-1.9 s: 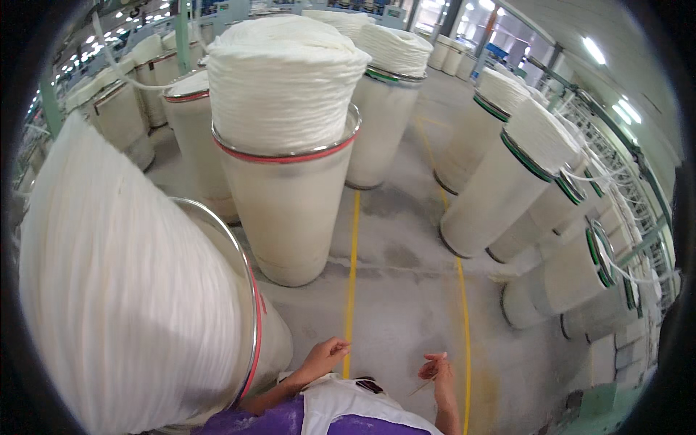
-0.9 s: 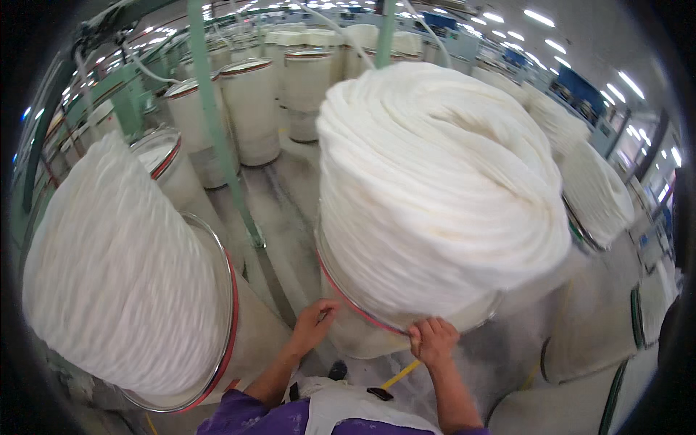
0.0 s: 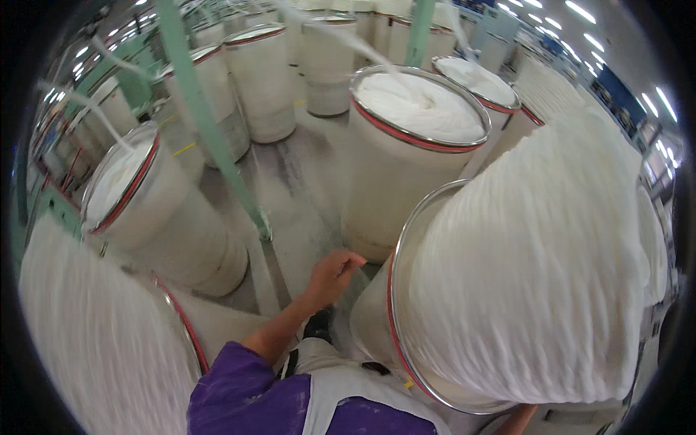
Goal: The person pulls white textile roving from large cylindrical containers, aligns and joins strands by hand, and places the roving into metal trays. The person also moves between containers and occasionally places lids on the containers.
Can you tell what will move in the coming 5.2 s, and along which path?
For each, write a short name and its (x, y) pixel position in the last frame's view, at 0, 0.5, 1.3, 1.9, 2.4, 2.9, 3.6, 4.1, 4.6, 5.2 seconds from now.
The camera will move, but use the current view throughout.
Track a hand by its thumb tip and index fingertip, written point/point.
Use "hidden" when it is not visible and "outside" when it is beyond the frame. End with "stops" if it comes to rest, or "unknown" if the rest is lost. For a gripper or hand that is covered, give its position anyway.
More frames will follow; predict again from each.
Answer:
red-banded can heaped with white roving: (500, 283) (510, 286) (520, 280) stops
red-banded can with rim-level roving: (405, 158) (402, 119) (410, 102) (404, 104) (390, 104) (399, 113) (386, 115) stops
thin wooden stick: hidden hidden hidden (432, 177) (387, 153) (394, 165) (411, 193) (412, 200) (392, 206) (402, 221)
short white roving tail: hidden hidden (477, 138) (477, 138) (380, 133) (374, 136) stops
left hand: (352, 267)/(360, 261) (445, 144)/(449, 137) (436, 156)/(447, 149) (368, 129)/(368, 121) (345, 117)/(345, 114) (349, 110)/(345, 109) (430, 92)/(434, 96) (518, 128)/(525, 126) (514, 108)/(529, 101) (547, 119)/(557, 120)
right hand: (535, 371)/(533, 376) (509, 393)/(505, 399) (357, 336)/(340, 340) (421, 162)/(431, 170) (370, 147)/(374, 156) (602, 88)/(630, 124) (418, 195)/(455, 191) (422, 201)/(460, 185) (415, 192)/(443, 186) (427, 201)/(442, 203)

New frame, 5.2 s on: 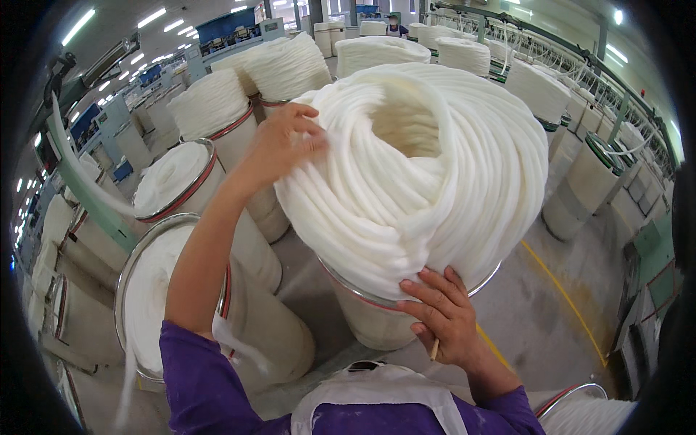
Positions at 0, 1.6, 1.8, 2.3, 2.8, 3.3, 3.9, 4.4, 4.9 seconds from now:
thin wooden stick: (435, 348) hidden (397, 353) (382, 335) (349, 293) (332, 353) (336, 343) (334, 346) (257, 314)
short white roving tail: (241, 346) (241, 346) (241, 346) (235, 334) (262, 344) (250, 347) (252, 341) (245, 335) (253, 338)
long white roving strand: (332, 147) (302, 228) (304, 249) (304, 249) (319, 239) (330, 320) (351, 326) (345, 324) (369, 315)
left hand: (317, 136)/(318, 122) (311, 322)/(325, 319) (311, 354)/(309, 342) (263, 346)/(254, 340) (298, 358)/(306, 351) (292, 355)/(299, 344) (293, 351)/(298, 338) (284, 341)/(277, 320) (303, 355)/(307, 341)
right hand: (410, 324)/(402, 306) (359, 362)/(370, 357) (394, 364)/(400, 370) (390, 367)/(389, 359) (325, 294)/(318, 283) (301, 331)/(308, 337) (307, 343)/(310, 330) (304, 350)/(313, 344) (221, 300)/(233, 324)

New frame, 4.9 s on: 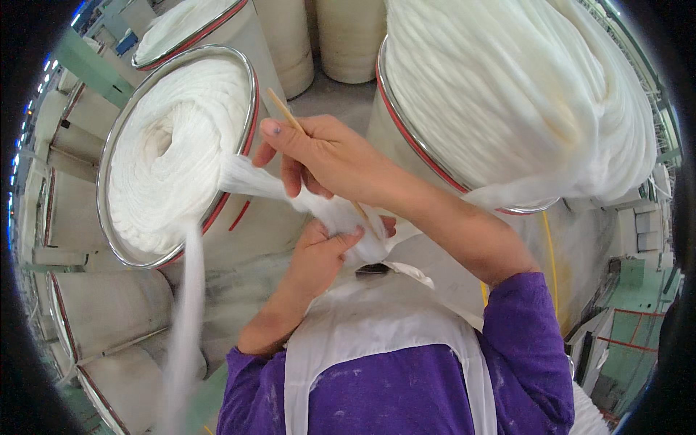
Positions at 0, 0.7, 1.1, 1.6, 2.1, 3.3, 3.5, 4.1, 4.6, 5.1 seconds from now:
red-banded can heaped with white roving: (495, 114) (495, 114) (495, 114) (495, 114) (495, 114) (495, 114) (495, 114) (495, 114) (528, 81) (514, 85)
thin wooden stick: (321, 158) (316, 158) (281, 175) (276, 199) (276, 177) (380, 311) (394, 328) (543, 224) (574, 191) (582, 139)
short white roving tail: (299, 196) (277, 202) (270, 195) (259, 193) (255, 190) (239, 206) (247, 203) hidden hidden hidden
long white roving strand: (506, 194) (524, 187) (514, 192) (497, 194) (493, 198) (488, 212) (429, 179) hidden hidden hidden
left hand: (356, 229)/(361, 210) (365, 239)/(365, 231) (352, 239)/(365, 229) (350, 240)/(362, 224) (334, 233)/(352, 220) (269, 244)/(281, 236) (274, 253)/(263, 242) (535, 249)/(539, 228) (573, 186)/(573, 171) (555, 155)/(550, 152)
right hand: (266, 128)/(271, 172) (323, 205)/(315, 195) (297, 215)/(296, 192) (284, 209)/(269, 200) (276, 198)/(267, 193) (311, 340)/(305, 325) (419, 329)/(416, 316) (561, 232)/(556, 229) (570, 189)/(568, 193) (577, 144)/(573, 152)

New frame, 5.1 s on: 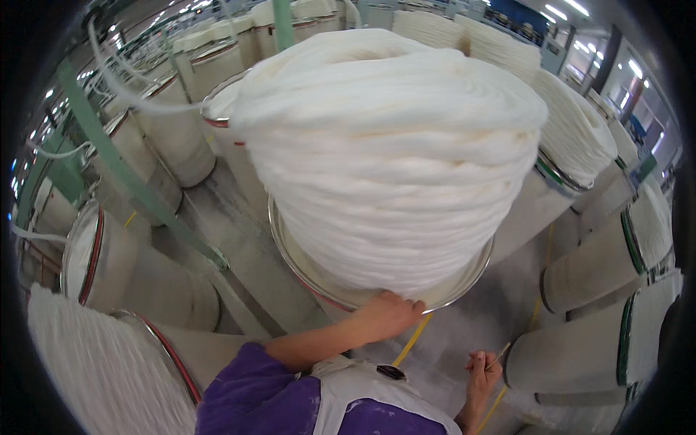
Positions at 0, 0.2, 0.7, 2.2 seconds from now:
red-banded can heaped with white roving: (386, 190) (373, 189) (332, 193) (371, 68)
thin wooden stick: (497, 357) (500, 329) (528, 280) (427, 74)
left hand: (414, 321)/(407, 309) (355, 318)/(340, 311) (230, 288)/(224, 274) (387, 77)/(383, 72)
right hand: (480, 353)/(469, 360) (482, 328)/(473, 335) (516, 279)/(511, 285) (423, 73)/(420, 80)

